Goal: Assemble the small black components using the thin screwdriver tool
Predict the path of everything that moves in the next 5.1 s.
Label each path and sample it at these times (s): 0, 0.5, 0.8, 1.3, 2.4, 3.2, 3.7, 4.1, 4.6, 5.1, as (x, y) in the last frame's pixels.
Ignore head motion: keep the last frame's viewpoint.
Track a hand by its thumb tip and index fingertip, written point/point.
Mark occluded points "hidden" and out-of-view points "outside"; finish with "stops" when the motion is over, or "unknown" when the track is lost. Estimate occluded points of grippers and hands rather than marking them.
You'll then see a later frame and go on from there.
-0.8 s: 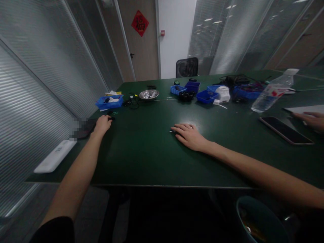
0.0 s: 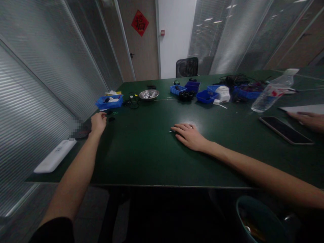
left hand: (105, 118)/(107, 115) (109, 115)/(109, 114) (110, 116)/(110, 114) (113, 115)/(113, 115) (113, 118)/(112, 115) stops

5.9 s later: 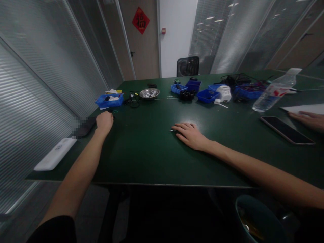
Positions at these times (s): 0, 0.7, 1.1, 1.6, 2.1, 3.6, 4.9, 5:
small black plastic housing: hidden hidden (110, 117) (141, 124) (159, 136) stops
thin black-handled screwdriver: (176, 130) (176, 130) (176, 130) (180, 131) (179, 134) stops
left hand: (113, 118)/(113, 119) (113, 117)/(113, 118) (113, 119)/(112, 116) (143, 127)/(145, 121) (162, 140)/(162, 135) stops
right hand: (177, 135)/(172, 128) (178, 135)/(172, 128) (180, 133)/(173, 126) (183, 132)/(179, 129) (181, 138)/(174, 134) (178, 140)/(170, 136) stops

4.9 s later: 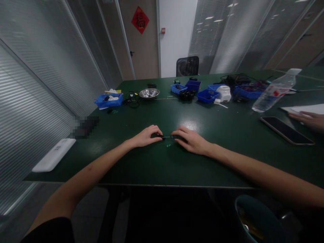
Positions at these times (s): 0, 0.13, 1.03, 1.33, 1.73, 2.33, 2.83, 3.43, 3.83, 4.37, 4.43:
small black plastic housing: (159, 137) (159, 136) (164, 143) (156, 135) (136, 121) (112, 118) stops
thin black-handled screwdriver: (177, 137) (177, 136) (182, 129) stops
left hand: (162, 140)/(163, 138) (162, 139)/(163, 138) (167, 146)/(165, 145) (161, 137)/(158, 136) (139, 123)/(137, 123) (115, 118)/(113, 118) (119, 119)/(119, 119) (112, 116)/(111, 114) (114, 118)/(114, 117) stops
right hand: (177, 141)/(171, 136) (178, 140)/(172, 135) (182, 132)/(178, 128) stops

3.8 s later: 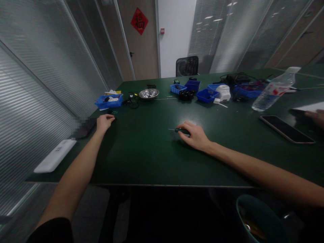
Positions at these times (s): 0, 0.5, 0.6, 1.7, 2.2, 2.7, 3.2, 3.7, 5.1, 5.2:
small black plastic housing: (113, 119) (114, 120) (114, 120) (158, 136) (159, 138) (160, 138) (159, 139) stops
thin black-handled screwdriver: (181, 130) (181, 130) (181, 130) (177, 137) (176, 139) (178, 139) (176, 140) (178, 140) (178, 137) (178, 137)
left hand: (114, 119)/(114, 117) (114, 119)/(113, 117) (114, 119)/(113, 117) (161, 140)/(163, 136) (163, 142)/(165, 139) (163, 142)/(165, 139) (164, 143)/(167, 141) (165, 145)/(167, 141) (165, 145)/(168, 137) (165, 145)/(169, 135)
right hand: (180, 133)/(178, 129) (180, 133)/(178, 130) (180, 133)/(178, 130) (177, 139)/(173, 136) (176, 140)/(172, 138) (178, 140)/(174, 139) (176, 142)/(172, 140) (177, 140)/(174, 140) (177, 139)/(175, 137) (177, 139)/(175, 137)

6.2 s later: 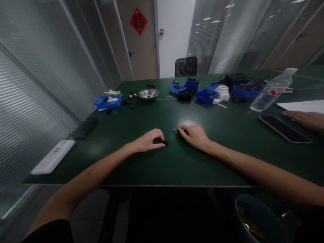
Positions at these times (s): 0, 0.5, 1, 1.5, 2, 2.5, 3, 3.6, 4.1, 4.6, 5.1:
small black plastic housing: (161, 142) (161, 138) (112, 119) stops
left hand: (165, 146)/(164, 143) (163, 141)/(165, 139) (114, 120)/(112, 119) (105, 123)/(108, 116) (106, 121)/(105, 123) (105, 122)/(104, 123) unknown

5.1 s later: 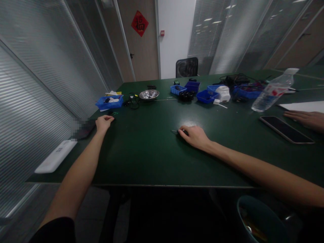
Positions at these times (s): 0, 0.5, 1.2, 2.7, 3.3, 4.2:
small black plastic housing: (112, 120) (112, 120) (112, 121) (113, 121) (152, 131) (160, 138)
thin black-handled screwdriver: (181, 131) (181, 132) (181, 132) (181, 131) (181, 132) (179, 139)
left hand: (114, 119)/(112, 118) (113, 119)/(112, 118) (111, 120)/(112, 118) (115, 120)/(114, 120) (155, 131)/(157, 129) (164, 141)/(162, 139)
right hand: (180, 131)/(180, 132) (179, 132)/(180, 132) (180, 131)/(180, 132) (180, 131)/(180, 132) (179, 132)/(180, 132) (177, 140)/(176, 138)

